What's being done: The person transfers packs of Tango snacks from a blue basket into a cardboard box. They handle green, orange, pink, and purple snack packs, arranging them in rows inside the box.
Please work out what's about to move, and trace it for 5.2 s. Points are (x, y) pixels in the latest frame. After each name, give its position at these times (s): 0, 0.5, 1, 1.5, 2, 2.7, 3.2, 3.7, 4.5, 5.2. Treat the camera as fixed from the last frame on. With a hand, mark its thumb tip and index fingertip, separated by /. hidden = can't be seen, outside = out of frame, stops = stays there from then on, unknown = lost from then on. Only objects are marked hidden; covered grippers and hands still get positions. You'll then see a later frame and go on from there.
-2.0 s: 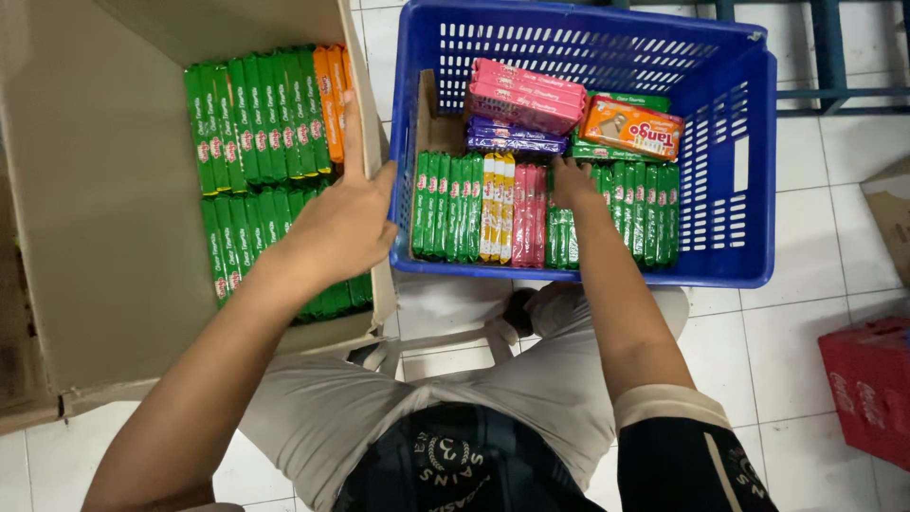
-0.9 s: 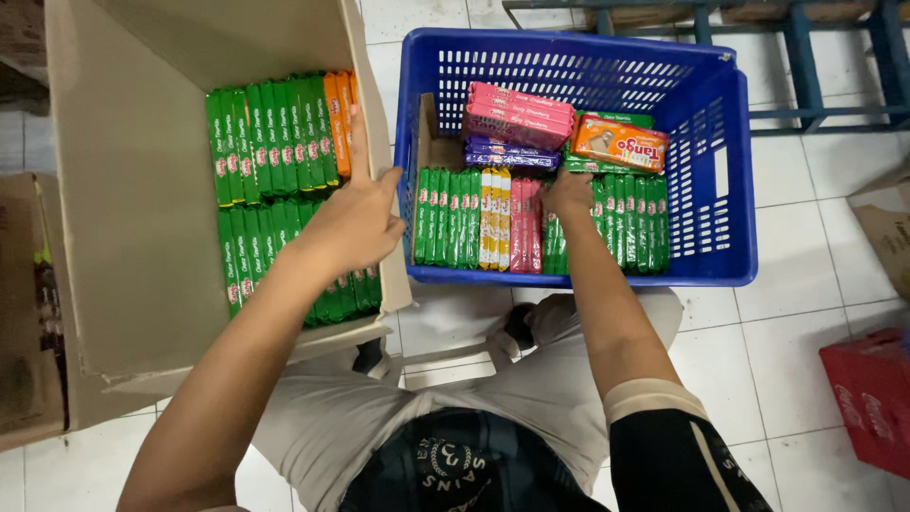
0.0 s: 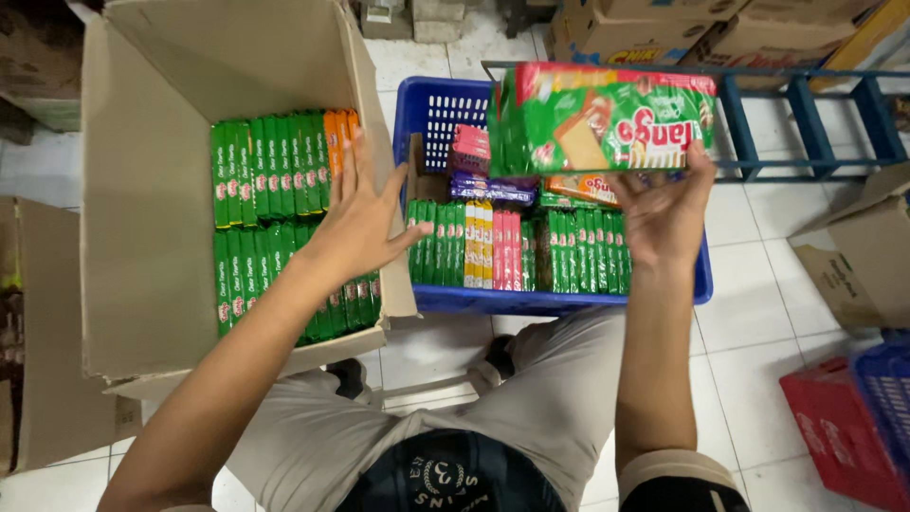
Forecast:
bunch of green Tango wafer packs: (600, 121) (392, 126) (108, 162) (271, 237) (290, 256) (279, 253) stops
bunch of green Tango wafer packs: (564, 252) (564, 252) (564, 252) (564, 252) (564, 252) (560, 260) (555, 263) (558, 259) (554, 229) (492, 162)
left hand: (431, 227)/(405, 167) (421, 200)/(336, 124) (114, 170)/(82, 103) (282, 239)/(258, 226) (292, 247)/(270, 257) (331, 177)/(286, 132) (377, 212)/(379, 161) (386, 219)/(382, 179) (386, 212)/(379, 178) (474, 206)/(435, 152)
right hand: (692, 146)/(670, 140) (464, 226)/(494, 173) (457, 262)/(466, 234) (461, 267)/(469, 260) (459, 273)/(469, 269) (542, 249)/(564, 249) (540, 266)/(569, 236) (546, 260)/(566, 219) (564, 216)/(573, 212) (510, 209)/(511, 149)

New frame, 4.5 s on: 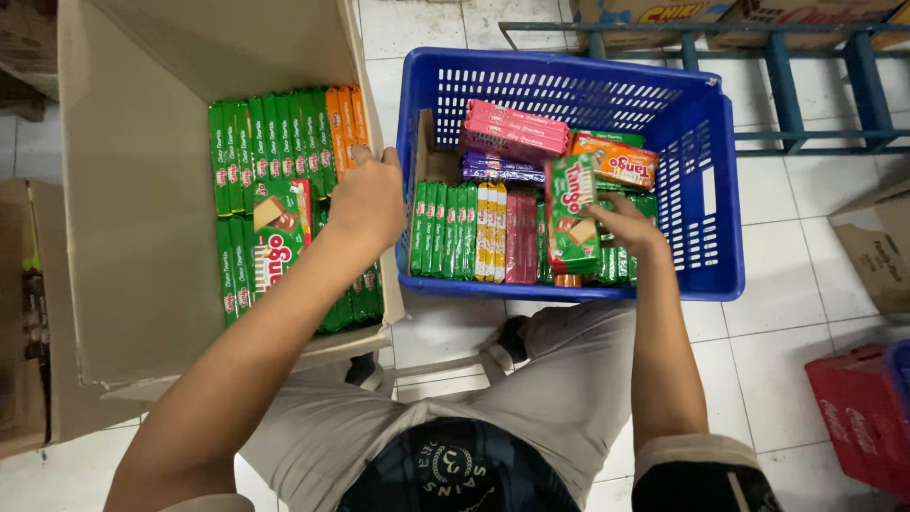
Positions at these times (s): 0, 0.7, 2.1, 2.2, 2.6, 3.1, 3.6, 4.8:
bunch of green Tango wafer packs: (573, 213) (501, 158) (327, 240) (336, 245) stops
bunch of green Tango wafer packs: (614, 256) (614, 256) (599, 238) (603, 237) (601, 238) (590, 199) (575, 146) (185, 75)
left hand: (390, 203)/(382, 166) (474, 232)/(436, 153) (354, 232)/(298, 220) (348, 222)/(295, 213) (333, 204)/(285, 199) (328, 200)/(287, 192) (357, 212)/(343, 154) (207, 141)/(130, 107)
right hand: (584, 202)/(595, 196) (521, 215)/(525, 140) (581, 251)/(609, 237) (581, 253)/(616, 228) (584, 253)/(621, 222) (604, 197)/(594, 214) (588, 208)/(575, 170) (519, 259)/(522, 240)

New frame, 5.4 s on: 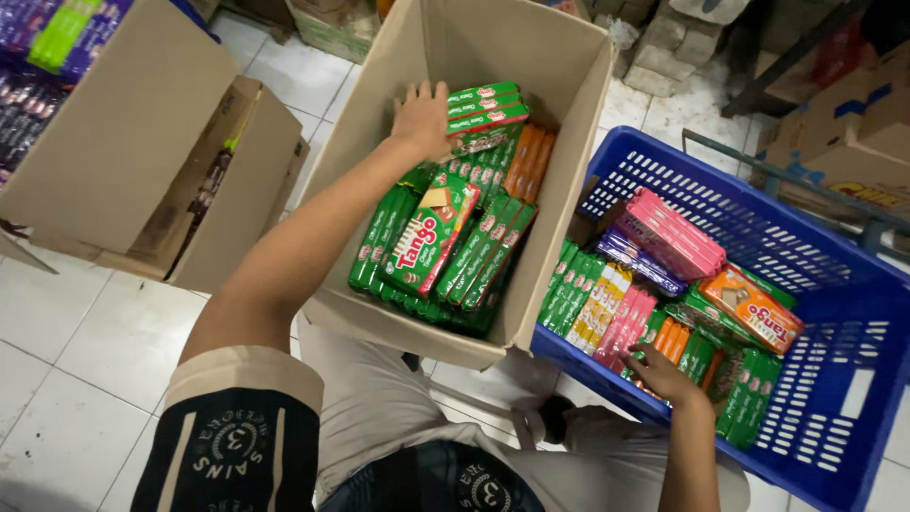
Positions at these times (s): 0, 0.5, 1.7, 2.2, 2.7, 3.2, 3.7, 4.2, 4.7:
bunch of green Tango wafer packs: (481, 117) (494, 138) (460, 141) stops
bunch of green Tango wafer packs: (749, 398) (749, 398) (778, 394) (756, 398) (730, 373) (756, 316) (668, 232) (471, 135) (523, 150)
left hand: (462, 146)/(441, 88) (464, 170)/(461, 143) (546, 271)/(556, 245) (567, 279)/(571, 255) (564, 279)/(569, 247) (625, 265)/(614, 207) (612, 272)/(624, 181) (470, 171)/(441, 118) (536, 164)/(497, 120)
right hand: (621, 355)/(630, 349) (625, 365)/(634, 364) (743, 389)/(785, 392) (772, 384)/(779, 392) (735, 352)/(748, 377) (766, 360)/(752, 324) (695, 345)/(708, 246) (636, 344)/(636, 338) (621, 342)/(628, 338)

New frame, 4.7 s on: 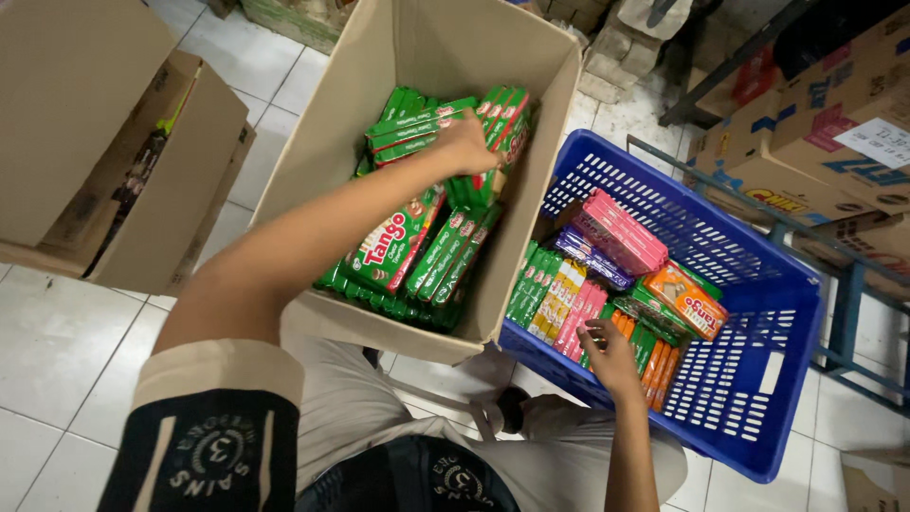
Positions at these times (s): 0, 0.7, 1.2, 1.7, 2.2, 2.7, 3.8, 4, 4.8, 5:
bunch of green Tango wafer packs: (419, 131) (419, 131) (419, 131) (419, 131) (439, 127) (423, 115) (450, 115) (441, 110) (408, 68) (406, 83)
left hand: (506, 157)/(467, 111) (521, 133)/(467, 106) (513, 169)/(480, 168) (472, 268)/(453, 234) (430, 165)/(414, 115) (431, 139)/(396, 104) (451, 180)/(463, 77) (440, 160)/(449, 83) (412, 107)/(394, 83) (387, 95)/(384, 94)
right hand: (581, 330)/(585, 325) (579, 329)/(582, 328) (570, 339)/(574, 336) (567, 308)/(612, 310) (563, 309)/(575, 322) (567, 300)/(587, 310) (484, 163)/(475, 84) (480, 156)/(471, 78) (544, 261)/(560, 243) (541, 266)/(553, 249)

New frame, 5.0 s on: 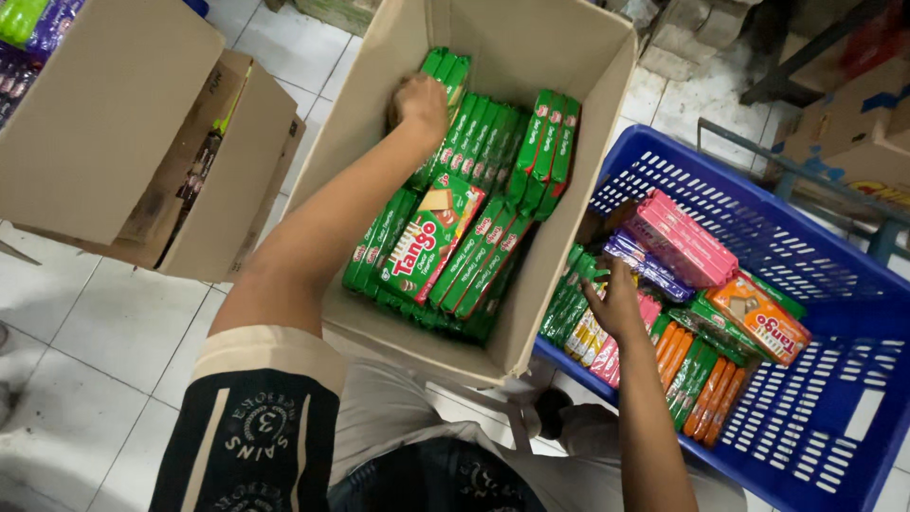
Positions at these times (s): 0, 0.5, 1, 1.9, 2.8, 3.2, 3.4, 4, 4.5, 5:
bunch of green Tango wafer packs: (438, 90) (433, 102) (399, 133) stops
bunch of green Tango wafer packs: (543, 149) (543, 149) (548, 152) (541, 122) (491, 197) (512, 239) (512, 178) (490, 106) (500, 122) (498, 137)
left hand: (423, 97)/(420, 95) (439, 123)/(462, 67) (575, 112)/(526, 80) (521, 79)/(508, 100) (440, 150)/(483, 69) (487, 249)/(502, 217) (497, 196)/(497, 160) (505, 137)/(456, 86) (517, 150)/(477, 107) (526, 132)/(471, 112)
right hand: (583, 280)/(597, 262) (582, 283)/(593, 271) (581, 283)/(590, 275) (629, 259)/(640, 250) (579, 254)/(604, 156) (613, 235)/(593, 191) (688, 185)/(674, 150) (579, 301)/(589, 288) (565, 320)/(572, 310) (563, 325)/(570, 319)

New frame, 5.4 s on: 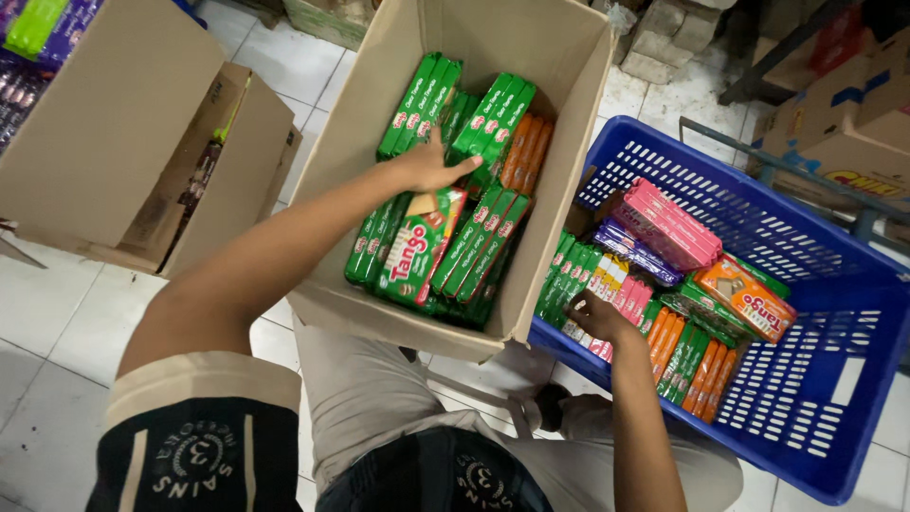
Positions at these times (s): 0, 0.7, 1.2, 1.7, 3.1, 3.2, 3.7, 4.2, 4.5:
bunch of green Tango wafer packs: (479, 243) (479, 243) (479, 243) (479, 243) (493, 134) (499, 122) (497, 127) (471, 180) (483, 135)
bunch of green Tango wafer packs: (491, 128) (486, 126) (452, 119) (452, 120) (437, 156) stops
left hand: (489, 166)/(439, 136) (490, 156)/(479, 99) (459, 148)/(489, 93) (469, 174)/(486, 122) (483, 109)/(475, 58) (476, 85)/(471, 41) (422, 96)/(434, 58) (461, 179)/(480, 151) (493, 148)/(461, 127)
right hand: (566, 312)/(572, 307) (566, 315)/(574, 311) (567, 314)/(574, 312) (567, 313)/(574, 313) (636, 244)/(644, 240) (647, 228)/(660, 214) (550, 193)/(559, 115) (526, 156)/(513, 108) (635, 107)/(658, 82)

